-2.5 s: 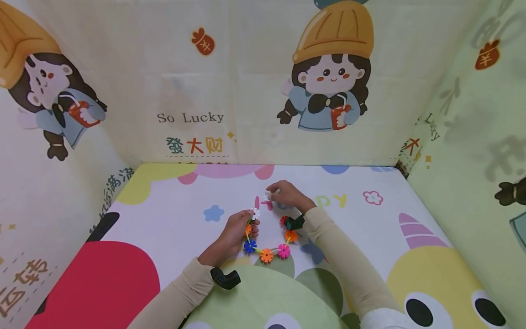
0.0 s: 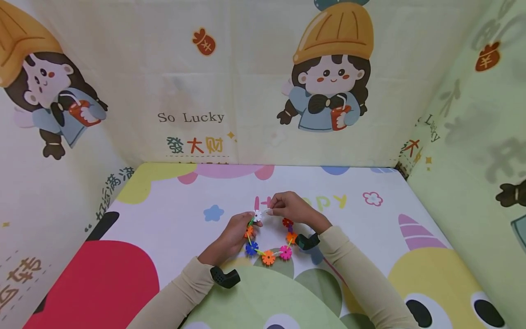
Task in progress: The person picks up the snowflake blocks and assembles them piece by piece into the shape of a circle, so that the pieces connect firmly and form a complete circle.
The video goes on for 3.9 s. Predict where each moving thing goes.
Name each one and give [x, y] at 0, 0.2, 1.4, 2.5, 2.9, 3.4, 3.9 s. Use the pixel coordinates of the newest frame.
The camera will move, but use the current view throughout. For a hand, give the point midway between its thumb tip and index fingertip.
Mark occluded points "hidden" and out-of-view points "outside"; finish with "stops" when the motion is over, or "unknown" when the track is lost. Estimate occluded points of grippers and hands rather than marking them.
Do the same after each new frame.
colorful snowflake block chain: [270, 240] [270, 240] [270, 238] [270, 234] [271, 235] [270, 235] [270, 223]
left hand: [254, 216] [255, 215] [255, 212] [261, 211] [264, 211] [262, 214] [260, 206]
right hand: [268, 214] [269, 214] [286, 215] [281, 210] [280, 211] [276, 211] [278, 204]

